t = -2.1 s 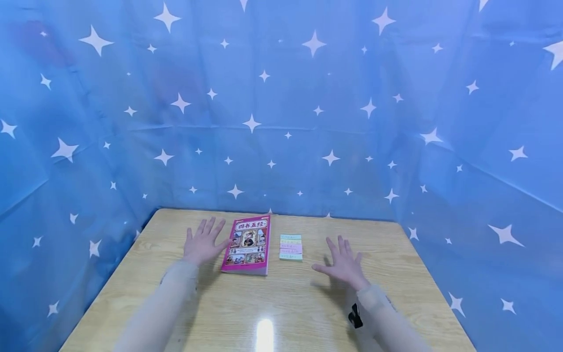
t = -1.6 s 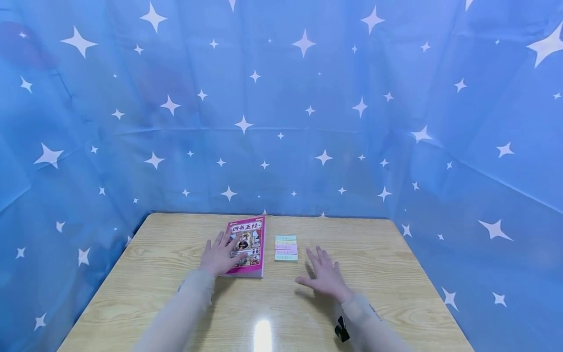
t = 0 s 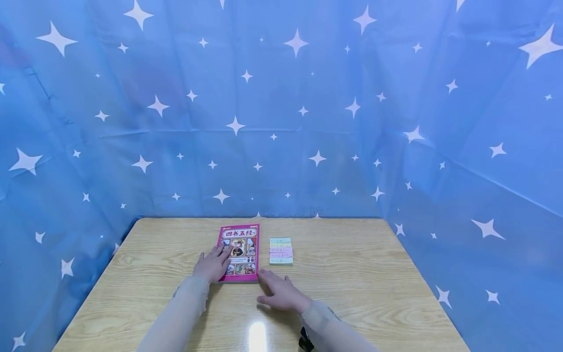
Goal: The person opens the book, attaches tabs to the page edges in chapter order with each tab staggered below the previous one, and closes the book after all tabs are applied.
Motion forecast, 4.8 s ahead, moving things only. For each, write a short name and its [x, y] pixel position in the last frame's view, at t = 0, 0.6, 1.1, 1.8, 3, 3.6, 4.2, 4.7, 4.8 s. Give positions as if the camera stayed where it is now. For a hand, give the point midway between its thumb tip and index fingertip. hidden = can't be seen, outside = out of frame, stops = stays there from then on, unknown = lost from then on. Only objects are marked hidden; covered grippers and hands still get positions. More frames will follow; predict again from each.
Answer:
pink-covered book: [238, 253] [240, 258] [241, 265] hidden [243, 266] [242, 266] [242, 258] stops
left hand: [238, 253] [239, 258] [240, 265] unknown
right hand: [264, 285] [264, 293] [267, 300] [272, 299] [272, 303] [273, 302] [272, 302] [262, 302] [262, 303]

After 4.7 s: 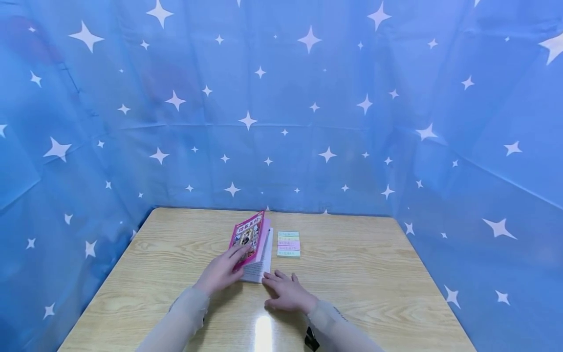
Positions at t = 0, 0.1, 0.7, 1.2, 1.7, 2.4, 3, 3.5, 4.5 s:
pink-covered book: [251, 248] [250, 248] [245, 250] [237, 248] [234, 249] stops
left hand: [254, 258] [251, 256] [237, 242] [219, 239] [214, 247] [209, 238] [207, 237] [212, 243] [247, 256]

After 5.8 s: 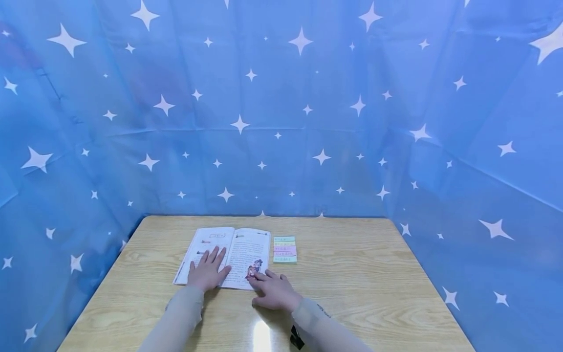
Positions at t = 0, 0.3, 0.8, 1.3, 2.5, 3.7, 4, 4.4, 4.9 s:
right hand: [256, 290] [252, 290] [246, 288] [246, 287] [233, 274] [232, 247] [234, 242] [235, 242] [230, 261]

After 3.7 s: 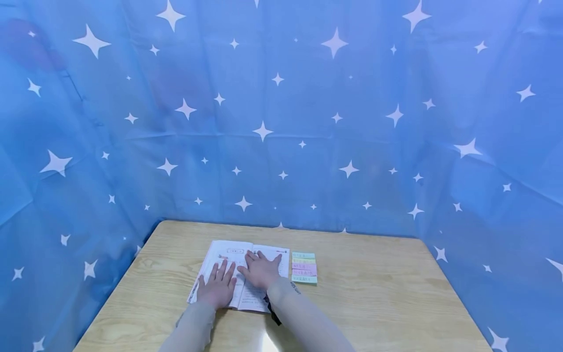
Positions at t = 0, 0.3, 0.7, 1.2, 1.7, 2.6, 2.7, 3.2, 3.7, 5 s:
right hand: [248, 261] [250, 255] [251, 255] [246, 277] [239, 303] [238, 319] [238, 319] unknown

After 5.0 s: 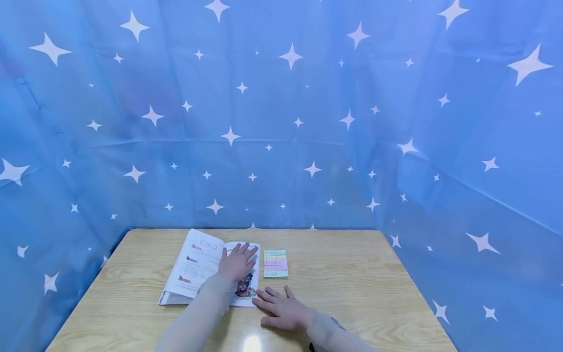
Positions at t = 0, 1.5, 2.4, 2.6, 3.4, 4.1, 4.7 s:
left hand: [262, 255] [242, 272] [241, 273] unknown
right hand: [264, 311] [284, 252] stops

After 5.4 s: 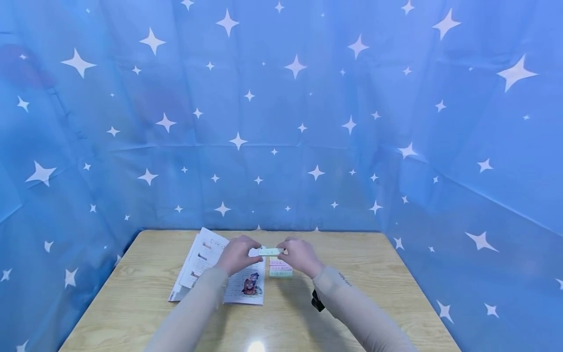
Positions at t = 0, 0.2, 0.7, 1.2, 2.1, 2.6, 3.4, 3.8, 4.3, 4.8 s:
narrow pale green tab pad: [266, 252] [268, 252] [269, 252] [266, 252] [264, 253] [261, 253] [263, 254] [278, 275] [280, 292] [280, 293]
left hand: [269, 253] [271, 255] [271, 255] [269, 254] [266, 255] [265, 255] [264, 260] [277, 278] [276, 296] [276, 281]
right hand: [284, 253] [284, 253] [286, 252] [284, 251] [278, 252] [276, 254] [277, 246] [285, 238] [291, 245] [292, 247]

